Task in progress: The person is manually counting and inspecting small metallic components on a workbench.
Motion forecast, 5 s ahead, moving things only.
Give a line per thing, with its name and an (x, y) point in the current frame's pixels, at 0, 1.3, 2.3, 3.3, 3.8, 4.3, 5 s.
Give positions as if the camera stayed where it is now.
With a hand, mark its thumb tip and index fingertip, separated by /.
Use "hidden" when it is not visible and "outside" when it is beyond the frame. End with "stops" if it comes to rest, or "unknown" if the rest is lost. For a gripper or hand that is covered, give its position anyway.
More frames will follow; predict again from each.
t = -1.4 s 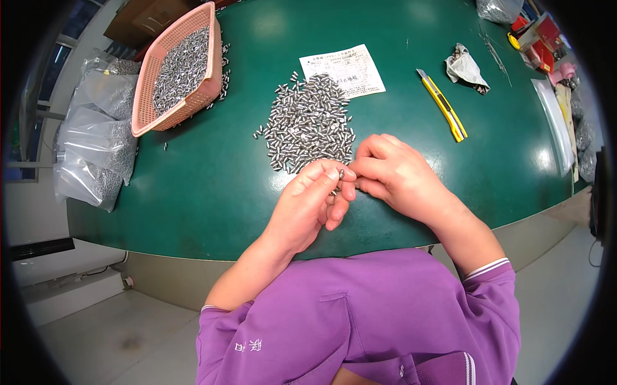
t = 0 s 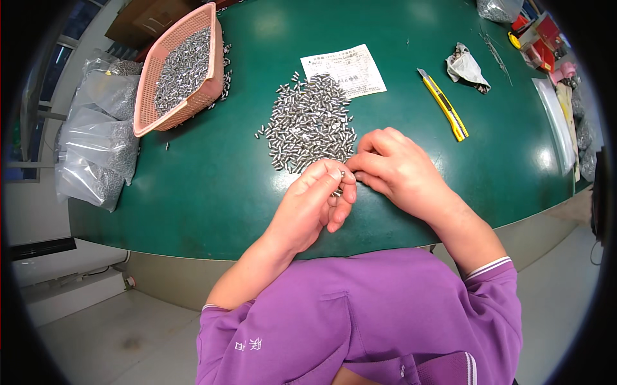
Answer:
handful of small metal pins: (337, 191) (326, 181) (334, 183) (328, 178) (327, 182) (331, 180) (336, 185)
left hand: (336, 167)/(348, 178) (314, 163)/(336, 173) (328, 165)/(346, 171) (338, 173)/(347, 171) (316, 162)/(338, 165) (344, 179)/(350, 169) (329, 166)/(349, 174)
right hand: (363, 175)/(359, 167) (365, 169)/(360, 162) (365, 164)/(358, 156) (359, 171)/(357, 163) (370, 168)/(365, 162) (360, 176)/(359, 170) (377, 149)/(364, 137)

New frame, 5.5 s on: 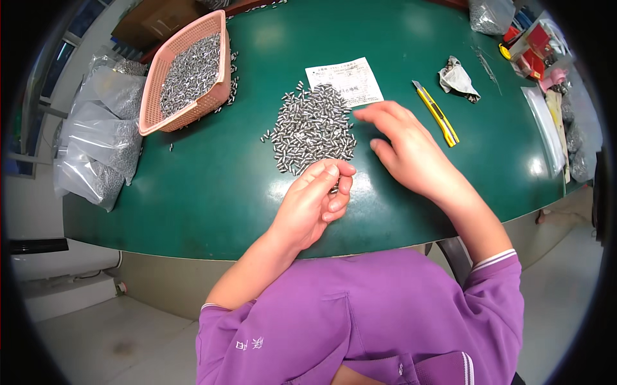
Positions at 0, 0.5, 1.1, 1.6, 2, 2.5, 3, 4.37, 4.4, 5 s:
handful of small metal pins: (335, 188) (332, 181) (322, 173) (314, 173) (332, 177) (331, 169) (332, 169) (340, 178) (340, 178) (333, 172)
small metal pin: hidden hidden hidden hidden hidden hidden hidden (360, 149) (360, 149) (351, 165)
left hand: (332, 166)/(348, 172) (331, 161)/(347, 163) (315, 153)/(333, 155) (308, 150)/(322, 149) (327, 160)/(337, 153) (342, 167)/(347, 161) (343, 163)/(349, 160) (336, 161)/(350, 163) (337, 161)/(351, 163) (346, 166)/(349, 164)
right hand: (380, 138)/(362, 114) (361, 100)/(334, 90) (369, 140)/(349, 125) (379, 159)/(378, 146) (371, 162)/(370, 152) (361, 158)/(361, 151) (359, 158)/(357, 152) (371, 148)/(369, 141) (372, 149)/(369, 142) (360, 163)/(359, 155)

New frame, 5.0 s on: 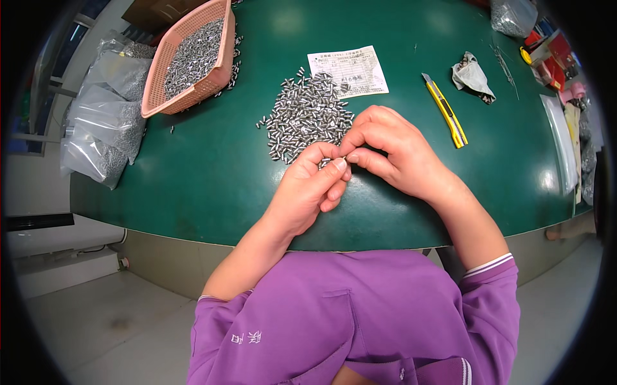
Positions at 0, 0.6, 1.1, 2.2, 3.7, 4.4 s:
handful of small metal pins: (325, 164) (332, 174) (319, 159) (332, 175) (326, 165) (336, 178)
small metal pin: hidden hidden hidden hidden (413, 74) (423, 63)
left hand: (339, 158)/(343, 156) (331, 153)/(343, 161) (327, 152)/(339, 152) (330, 151)/(345, 158) (340, 160)/(347, 155) (337, 159)/(348, 164)
right hand: (353, 156)/(352, 148) (363, 151)/(361, 144) (362, 155)/(360, 148) (371, 141)/(371, 134) (351, 153)/(346, 147) (426, 59)/(429, 53)

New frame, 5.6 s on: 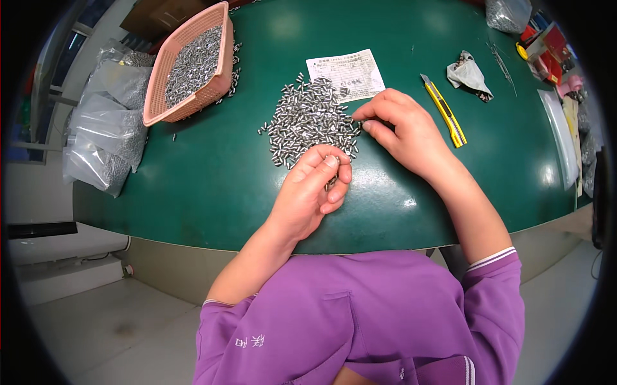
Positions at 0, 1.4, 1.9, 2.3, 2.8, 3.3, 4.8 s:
handful of small metal pins: (331, 182) (323, 166) (332, 176) (334, 178) (324, 166) (335, 179) (333, 180)
small metal pin: hidden hidden (360, 129) (359, 129) (344, 153) hidden hidden
right hand: (368, 127)/(361, 118) (347, 152)/(343, 151) (371, 124)/(369, 117) (371, 128)/(368, 122) (352, 144)/(348, 141) (368, 143)/(365, 135) (367, 145)/(367, 139)

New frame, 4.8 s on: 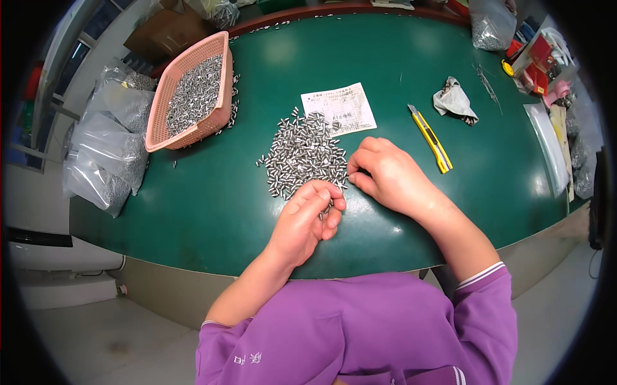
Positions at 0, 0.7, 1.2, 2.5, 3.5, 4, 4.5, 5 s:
handful of small metal pins: (326, 209) (322, 208) (320, 205) (317, 196) (320, 198) (321, 204) (314, 196) (323, 209)
left hand: (325, 192)/(336, 192) (322, 189)/(332, 188) (314, 185)/(330, 189) (327, 190)/(330, 186) (333, 194)/(336, 187) (316, 188)/(332, 188) (326, 193)/(331, 187) (322, 190)/(332, 188)
right hand: (358, 175)/(358, 169) (350, 175)/(348, 169) (356, 177)/(353, 169) (346, 177)/(344, 172) (341, 189)/(335, 185) (356, 185)/(349, 179) (347, 182)/(345, 177) (358, 177)/(352, 169)

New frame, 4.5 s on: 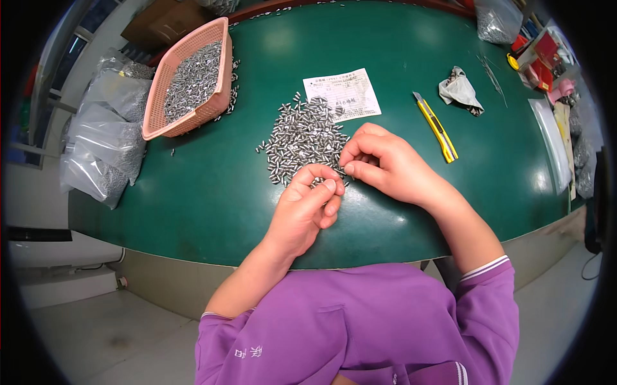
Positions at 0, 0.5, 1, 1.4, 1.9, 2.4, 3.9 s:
handful of small metal pins: (318, 184) (327, 197) (327, 198) (323, 186) (323, 193) stops
small metal pin: hidden (357, 176) (352, 180) (343, 182) hidden hidden hidden
left hand: (331, 181)/(335, 174) (327, 178)/(337, 176) (327, 177)/(335, 174) (338, 184)/(338, 177) (318, 172)/(334, 176) (314, 170)/(329, 173) (312, 170)/(329, 174)
right hand: (352, 170)/(350, 164) (363, 165)/(357, 156) (364, 179)/(359, 171) (350, 181)/(352, 174) (358, 179)/(355, 172) (358, 188)/(354, 181) (356, 170)/(353, 164)

